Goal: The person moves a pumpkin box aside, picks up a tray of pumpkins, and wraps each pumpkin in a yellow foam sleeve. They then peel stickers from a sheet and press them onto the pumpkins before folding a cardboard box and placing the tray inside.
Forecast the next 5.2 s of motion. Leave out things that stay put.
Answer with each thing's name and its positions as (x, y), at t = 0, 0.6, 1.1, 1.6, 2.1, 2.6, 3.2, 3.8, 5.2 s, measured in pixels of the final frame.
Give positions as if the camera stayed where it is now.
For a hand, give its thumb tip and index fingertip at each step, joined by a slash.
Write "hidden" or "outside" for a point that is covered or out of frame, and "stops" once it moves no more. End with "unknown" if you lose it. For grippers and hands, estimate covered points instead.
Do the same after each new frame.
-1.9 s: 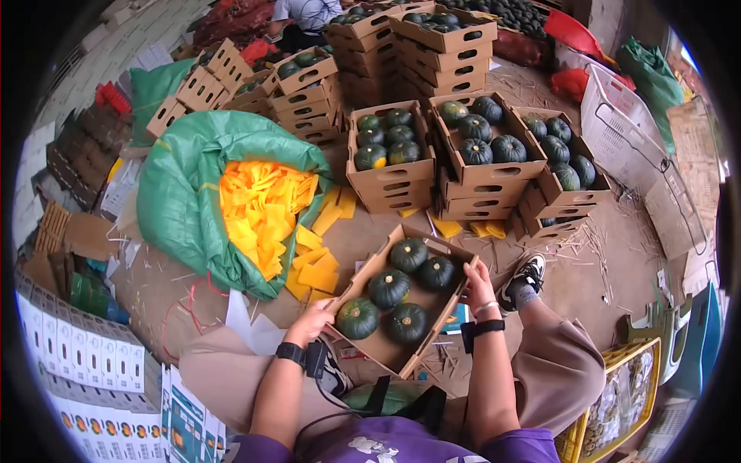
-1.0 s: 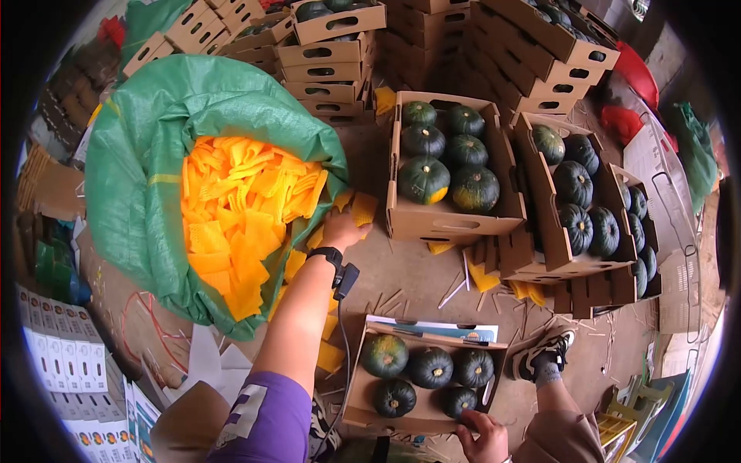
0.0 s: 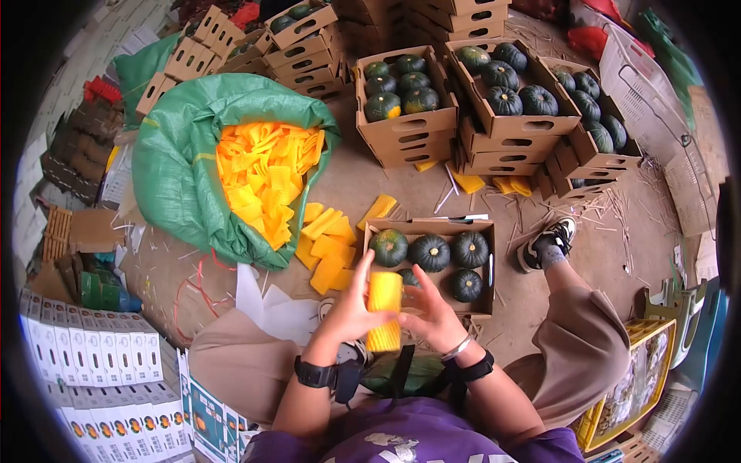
dark ribbed pumpkin: (430, 252) (430, 252) (425, 249) (406, 312) (398, 309) (443, 273) (432, 280) (437, 267) (434, 276)
green pumpkin with orange patch: (388, 247) (388, 247) (388, 247) (388, 247) (388, 247) (388, 247) (388, 247) (388, 247) (371, 272)
yellow foam sleeve: (384, 310) (421, 336) (383, 294) (387, 285) (399, 310) (446, 273) (426, 277) (437, 263) (434, 275)
yellow foam sleeve: (377, 212) (377, 212) (377, 212) (377, 212) (377, 212) (377, 212) (377, 212) (364, 199) (346, 272)
left hand: (386, 312)/(372, 261) (403, 348)/(404, 337) (380, 298)/(388, 286) (392, 326)/(402, 286) (406, 322)/(385, 284) (448, 296)/(452, 256) (411, 256)/(411, 234) (362, 199)/(361, 180) (358, 283)/(350, 261)
right hand: (406, 313)/(411, 285) (425, 317)/(418, 315) (415, 269)/(421, 243) (417, 280)/(401, 284) (428, 296)/(422, 282) (472, 265)/(470, 254) (426, 270)/(433, 248) (406, 273)/(411, 241) (387, 258)/(383, 245)

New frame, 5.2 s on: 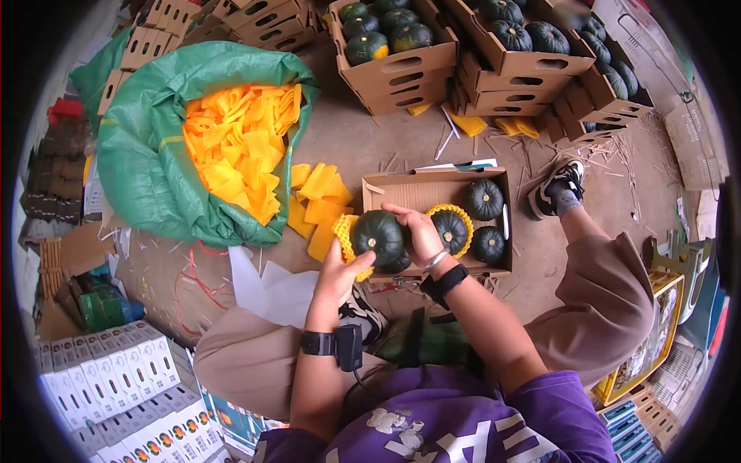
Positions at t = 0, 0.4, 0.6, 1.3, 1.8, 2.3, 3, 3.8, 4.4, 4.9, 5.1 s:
green pumpkin with orange patch: (377, 237) (406, 304) (393, 289) (406, 262) (398, 203) (395, 204) stops
dark green pumpkin: (395, 259) (395, 259) (395, 259) (395, 259) (395, 259) (395, 259) (395, 259) (374, 267) (380, 299) (400, 295) (399, 301)
yellow foam sleeve: (350, 244) (379, 288) (391, 291) (415, 263) (405, 204) (395, 203) stops
yellow foam sleeve: (318, 181) (318, 181) (318, 181) (318, 181) (318, 181) (317, 169) (423, 317) (341, 253) (382, 301) (401, 296) (409, 302)
left hand: (366, 255)/(352, 229) (389, 331)/(401, 278) (388, 314)/(389, 271) (422, 289)/(411, 232) (409, 227)/(415, 186) (311, 180)/(303, 165) (405, 336)/(408, 321) (365, 276)/(350, 252) (385, 310)/(368, 281) (400, 300)/(379, 278) (416, 318)/(399, 269)
right hand: (395, 220)/(387, 205) (404, 267)/(392, 279) (419, 250)/(415, 254) (427, 232)/(410, 232) (424, 232)/(429, 207) (408, 226)/(395, 205) (435, 315)/(428, 311) (377, 291)/(369, 242) (411, 291)/(407, 271) (435, 267)/(406, 258) (418, 263)/(393, 270)

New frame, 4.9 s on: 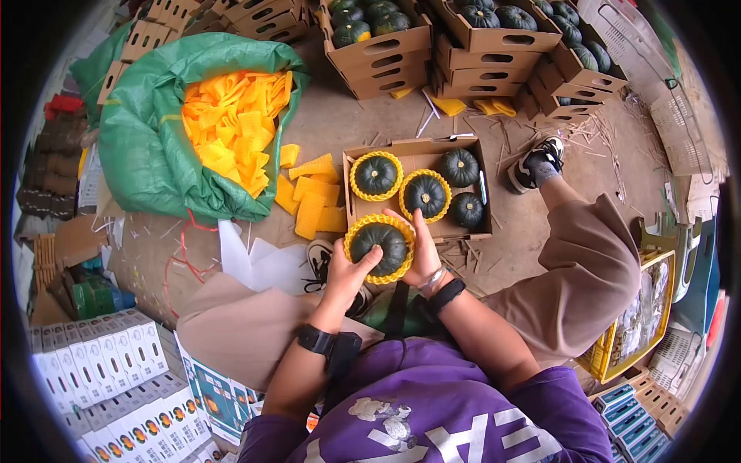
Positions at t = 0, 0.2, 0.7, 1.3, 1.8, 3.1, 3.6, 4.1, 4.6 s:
dark green pumpkin: (379, 249) (378, 256) (380, 218) (375, 217) stops
small dark green pumpkin: (465, 210) (465, 210) (465, 210) (465, 210) (465, 210) (446, 206) (407, 236) (422, 235) (468, 205)
yellow foam sleeve: (379, 248) (387, 255) (386, 217) (378, 217) (372, 214) stops
yellow foam sleeve: (309, 215) (309, 215) (309, 215) (309, 215) (311, 203) (391, 206) (409, 229) (434, 237) (473, 200)
left hand: (378, 251)/(358, 234) (394, 271)/(376, 221) (390, 235)/(389, 201) (380, 234)/(377, 197) (310, 208)/(302, 202) (409, 226)/(405, 196) (409, 243)/(400, 209) (443, 258)/(434, 203) (475, 222)/(479, 186)
right hand: (410, 217)/(383, 212) (396, 218)/(372, 227) (390, 189)/(372, 170) (407, 204)/(395, 184) (393, 262)/(391, 234) (443, 219)/(440, 193) (433, 210)/(433, 209) (442, 203)/(422, 212) (490, 224)/(488, 222)

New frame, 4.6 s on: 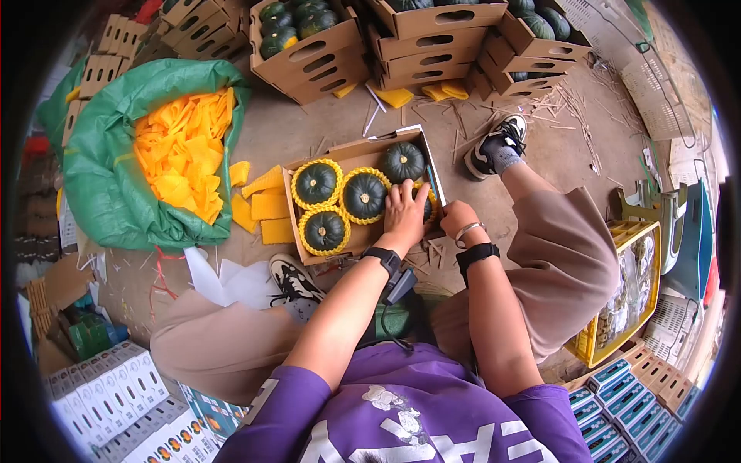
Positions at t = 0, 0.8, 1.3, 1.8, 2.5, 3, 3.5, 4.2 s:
small dark green pumpkin: (418, 204) (403, 210) (411, 210) stops
dark green pumpkin: (402, 162) (402, 162) (402, 162) (402, 162) (405, 160) (334, 249) (334, 248) (364, 189)
yellow foam sleeve: (421, 199) (405, 201) (411, 209) stops
yellow foam sleeve: (277, 231) (277, 231) (283, 229) (323, 292) (325, 224) (313, 221) (332, 250) (375, 187)
left hand: (427, 221)/(426, 183) (384, 215)/(389, 181) (276, 229)/(276, 221) (325, 264)/(318, 252) (325, 230)/(328, 209) (308, 250)/(328, 218) (323, 248)/(313, 220) (385, 211)/(369, 160)
right hand: (445, 220)/(443, 218) (400, 225)/(397, 189) (354, 227)/(355, 200) (336, 271)/(338, 260) (394, 176)/(387, 148) (344, 220)/(331, 215) (357, 245)/(351, 213) (399, 178)/(392, 167)

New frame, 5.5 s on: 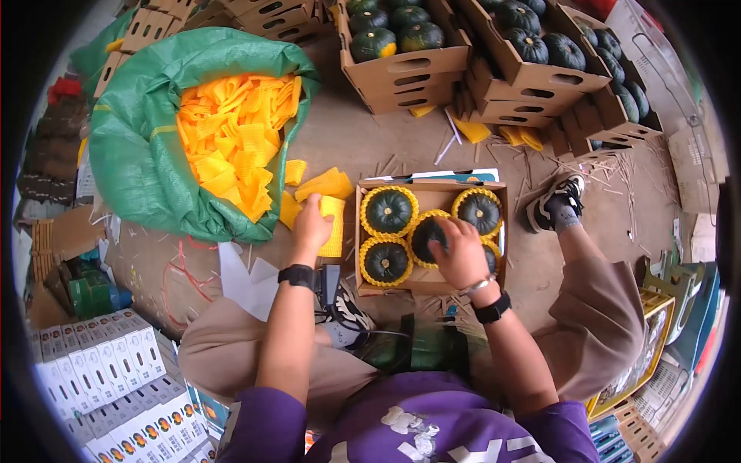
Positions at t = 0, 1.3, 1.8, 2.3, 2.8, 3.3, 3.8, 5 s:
yellow foam sleeve: (331, 226) (425, 284) (433, 278) (433, 271) stops
yellow foam sleeve: (288, 211) (288, 211) (288, 211) (294, 213) (359, 257) (417, 371) (429, 301) (430, 191)
left hand: (332, 219)/(323, 200) (422, 279)/(426, 257) (422, 273)/(425, 269) (293, 214)/(284, 219) (351, 267)/(346, 227) (417, 348)/(414, 317) (402, 284)/(396, 269) (370, 207)/(367, 209)
right hand: (436, 247)/(441, 212) (437, 286)/(435, 261) (438, 278)/(439, 272) (406, 319)/(417, 324) (414, 315)/(416, 294) (426, 346)/(430, 320) (454, 291)/(456, 283) (445, 197)/(446, 186)

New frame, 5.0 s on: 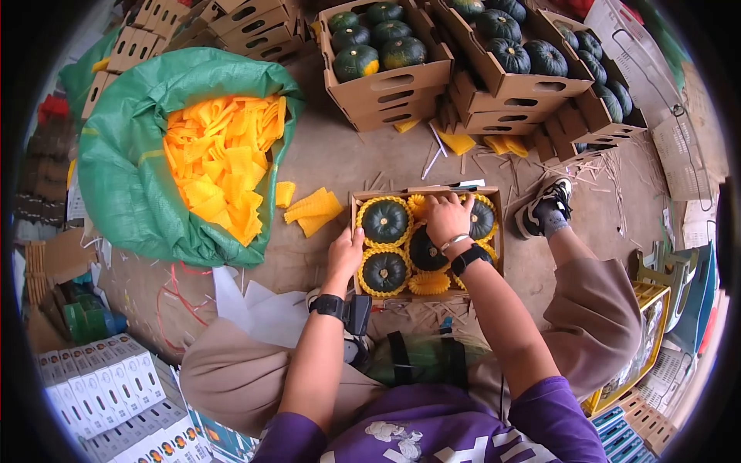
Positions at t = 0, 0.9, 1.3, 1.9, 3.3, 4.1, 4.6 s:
cardboard pumpkin tray: (426, 244) (440, 230) (444, 213) (441, 222) (431, 236) stops
dark ribbed pumpkin: (427, 249) (433, 241) (443, 220) (437, 233) (433, 238) stops
green pumpkin with orange patch: (384, 221) (387, 214) (399, 197) (390, 209) (383, 218) stops
dark green pumpkin: (383, 272) (394, 258) (408, 233) (405, 237) (384, 270) stops
small dark green pumpkin: hidden (475, 267) (486, 243) (479, 259) stops
dark green pumpkin: (477, 219) (470, 220) (479, 199) (473, 213) stops
yellow foam sleeve: (425, 249) (433, 242) (443, 221) (437, 233) (432, 238) stops
yellow foam sleeve: (384, 221) (387, 214) (399, 197) (390, 209) (383, 218) stops
yellow foam sleeve: (383, 272) (393, 260) (407, 236) (403, 240) (383, 271) stops
yellow foam sleeve: (487, 252) (476, 266) (487, 242) (480, 257) stops
yellow foam sleeve: (479, 219) (470, 220) (479, 199) (473, 213) stops
yellow foam sleeve: (428, 284) (431, 279) (444, 255) (438, 269) stops
yellow foam sleeve: (419, 207) (429, 200) (439, 183) (432, 194) (428, 199) stops
sheet of orange stickers: hidden outside outside outside (257, 400) (319, 350) (309, 323)
left hand: (360, 227)/(357, 229) (364, 226)/(358, 224) outside/(186, 451) (294, 448)/(297, 451) (249, 444)/(256, 441) (297, 362)/(300, 367) (293, 351)/(292, 354)
right hand: (434, 212)/(435, 201) (504, 246)/(507, 246) (504, 229)/(509, 224) (483, 211)/(489, 200) (324, 378)/(313, 348) (398, 273)/(404, 275) (387, 285)/(374, 274)

